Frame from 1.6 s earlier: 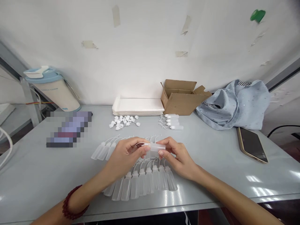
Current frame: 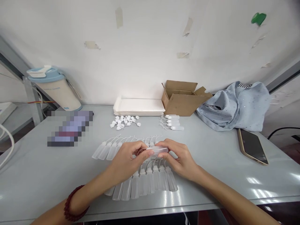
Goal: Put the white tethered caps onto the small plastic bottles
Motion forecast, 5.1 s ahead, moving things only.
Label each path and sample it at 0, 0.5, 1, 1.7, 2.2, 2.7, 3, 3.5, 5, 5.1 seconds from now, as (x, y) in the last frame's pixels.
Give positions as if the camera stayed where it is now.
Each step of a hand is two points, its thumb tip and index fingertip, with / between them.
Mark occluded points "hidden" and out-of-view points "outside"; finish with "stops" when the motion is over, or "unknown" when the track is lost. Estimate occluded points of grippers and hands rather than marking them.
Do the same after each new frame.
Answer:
small translucent plastic bottle: (159, 151) (158, 153) (161, 151) (159, 151) (181, 122) (179, 123) stops
small translucent plastic bottle: (172, 180) (172, 180) (172, 180) (172, 180) (172, 180) (172, 180) (172, 180) (172, 180) (173, 160) (171, 157)
white nozzle cap: (150, 149) (149, 154) (151, 151) (149, 153) (172, 120) stops
white nozzle cap: (139, 124) (139, 124) (139, 124) (139, 124) (139, 124) (141, 126) (141, 127) (134, 131) (146, 145) (148, 146)
left hand: (152, 149)/(146, 160) (155, 157)/(150, 159) (154, 152)/(148, 163) (148, 145)/(145, 163) (138, 129)/(141, 127) (140, 127)/(141, 127) (142, 128)/(142, 130) (136, 133)/(135, 131) (147, 146)/(147, 145) (149, 148)/(149, 148)
right hand: (160, 153)/(154, 147) (159, 149)/(169, 159) (159, 153)/(156, 155) (158, 154)/(153, 154) (177, 123)/(174, 118) (177, 123)/(173, 120) (179, 124)/(175, 120) (180, 125)/(178, 126) (171, 158)/(186, 162) (168, 155)/(183, 160)

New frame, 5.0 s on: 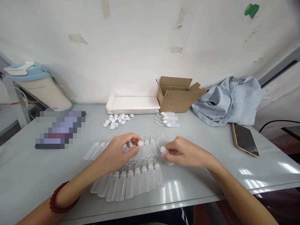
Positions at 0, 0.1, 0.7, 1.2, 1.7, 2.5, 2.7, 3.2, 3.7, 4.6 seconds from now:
small translucent plastic bottle: (168, 157) (165, 154) (161, 147) (157, 149) (156, 149) (155, 150) (156, 151) stops
white nozzle cap: (140, 143) (142, 145) (146, 152) (147, 151) (146, 149) (146, 150) (146, 151) stops
left hand: (140, 145)/(141, 143) (142, 146)/(143, 147) (146, 154)/(150, 154) (149, 152)/(153, 152) (148, 151)/(144, 162) (148, 150)/(144, 163) (149, 153)/(149, 157) (149, 152)/(144, 164) (149, 150)/(144, 164) (149, 155)/(142, 169)
right hand: (165, 156)/(180, 158) (162, 153)/(177, 157) (154, 151)/(162, 147) (154, 150)/(160, 152) (158, 148)/(161, 155) (152, 153)/(156, 153) (151, 154)/(157, 153) (151, 154)/(157, 154) (150, 157)/(157, 153) (152, 158)/(157, 155)

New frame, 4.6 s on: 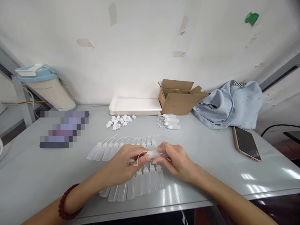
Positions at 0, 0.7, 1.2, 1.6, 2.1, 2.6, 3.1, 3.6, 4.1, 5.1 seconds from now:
small translucent plastic bottle: (159, 154) (158, 155) (161, 155) (169, 135) (176, 131) stops
small translucent plastic bottle: (160, 179) (160, 179) (160, 179) (160, 179) (160, 179) (160, 179) (160, 179) (161, 179) (168, 177) (156, 161)
white nozzle cap: (150, 154) (149, 155) (151, 158) (160, 136) (168, 131) stops
white nozzle cap: hidden hidden hidden hidden hidden hidden (115, 128) (111, 128) (110, 129) (150, 149)
left hand: (151, 156)/(144, 170) (150, 153)/(142, 170) (152, 162)/(143, 171) (143, 144)/(144, 140) (125, 127)/(126, 127) (117, 123)/(118, 121) (115, 130)/(115, 127) (111, 130)/(112, 129) (110, 131)/(110, 131) (150, 147)/(151, 151)
right hand: (154, 159)/(159, 156) (153, 161)/(156, 156) (154, 154)/(157, 160) (162, 137)/(164, 137) (171, 133)/(171, 131) (174, 132)/(171, 128) (167, 142)/(176, 152) (165, 176)/(178, 186) (169, 177)/(181, 182) (154, 166)/(149, 167)

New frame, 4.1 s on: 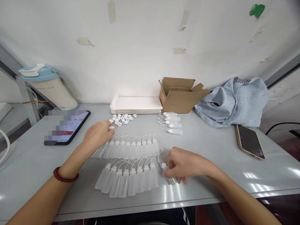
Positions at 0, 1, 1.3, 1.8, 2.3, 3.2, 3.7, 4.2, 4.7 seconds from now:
small translucent plastic bottle: (169, 175) (157, 159) (157, 160) (154, 153) (154, 159) (154, 159) (155, 160) (154, 159) (158, 155)
white nozzle cap: (112, 128) (150, 147) (152, 150) (149, 146) (148, 151) stops
left hand: (111, 129)/(111, 129) (150, 145)/(152, 149) (153, 150)/(155, 153) (149, 146)/(148, 151) (150, 150)/(150, 152) (148, 152)/(150, 153) (148, 150)/(147, 153) (149, 150)/(146, 157) (150, 151)/(149, 154)
right hand: (170, 175)/(181, 180) (154, 164)/(149, 164) (155, 164)/(151, 165) (152, 158)/(150, 157) (155, 158)/(149, 163) (153, 156)/(150, 165) (154, 156)/(152, 167) (152, 156)/(150, 165) (157, 150)/(156, 164)

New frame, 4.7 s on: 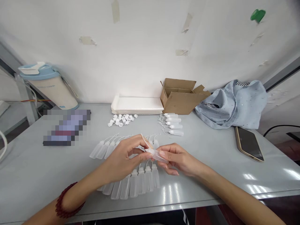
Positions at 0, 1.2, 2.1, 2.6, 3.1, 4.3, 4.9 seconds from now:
small translucent plastic bottle: (160, 156) (160, 159) (159, 154) (160, 151) (161, 150) (161, 152) (168, 136)
white nozzle cap: (150, 151) (152, 158) (151, 153) (151, 149) (151, 149) (152, 153) (160, 134)
left hand: (153, 152)/(152, 156) (154, 162)/(149, 171) (153, 154)/(145, 169) (152, 150)/(150, 161) (151, 148)/(152, 156) (153, 156)/(146, 164) (131, 134)/(132, 136)
right hand: (160, 151)/(158, 165) (158, 157)/(158, 169) (158, 152)/(158, 164) (157, 151)/(155, 157) (159, 153)/(153, 147) (160, 151)/(157, 158) (169, 130)/(173, 144)

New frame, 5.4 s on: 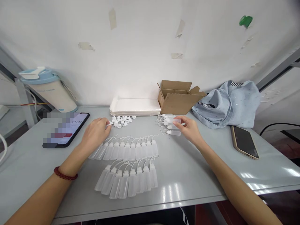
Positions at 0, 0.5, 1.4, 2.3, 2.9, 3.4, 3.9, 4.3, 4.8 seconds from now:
white nozzle cap: (109, 124) (110, 128) (134, 138) (139, 138) (145, 140) (147, 142) (147, 144) stops
left hand: (110, 125)/(109, 125) (110, 129)/(111, 127) (139, 139)/(139, 139) (141, 138)/(141, 137) (145, 141)/(142, 139) (147, 142)/(145, 138) (147, 143)/(146, 145) (148, 143)/(148, 149) (147, 143)/(149, 150)
right hand: (175, 121)/(173, 120) (174, 124)/(174, 121) (155, 147)/(161, 152) (157, 147)/(160, 149) (153, 151)/(157, 150) (154, 150)/(156, 147) (148, 155)/(154, 152) (152, 150)/(157, 149) (153, 151)/(157, 149)

